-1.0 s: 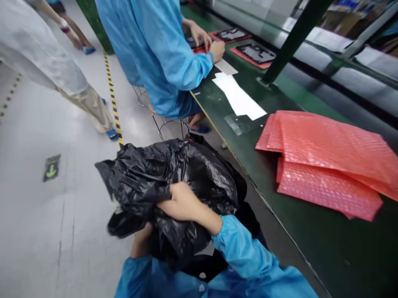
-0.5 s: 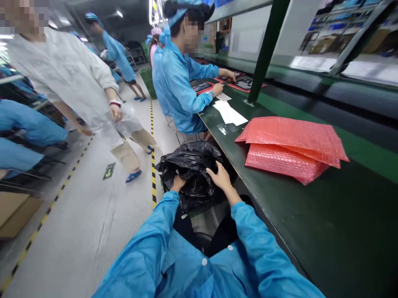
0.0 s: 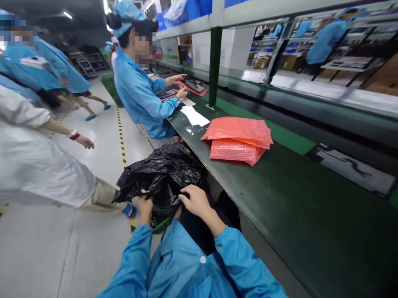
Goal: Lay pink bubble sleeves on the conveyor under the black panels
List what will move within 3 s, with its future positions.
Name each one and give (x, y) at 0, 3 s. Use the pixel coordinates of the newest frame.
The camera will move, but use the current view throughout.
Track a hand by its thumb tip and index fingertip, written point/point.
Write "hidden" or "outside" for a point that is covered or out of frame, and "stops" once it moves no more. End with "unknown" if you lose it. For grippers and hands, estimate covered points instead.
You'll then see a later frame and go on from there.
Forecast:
black plastic bag: (160, 178) (200, 150)

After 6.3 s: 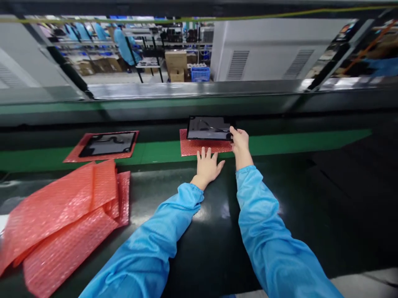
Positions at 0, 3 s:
black flat panel: (210, 127) (143, 141)
pink bubble sleeve: (205, 144) (145, 144)
left hand: (223, 161)/(216, 153) (223, 187)/(223, 185)
right hand: (229, 127)/(232, 131) (169, 188)/(172, 190)

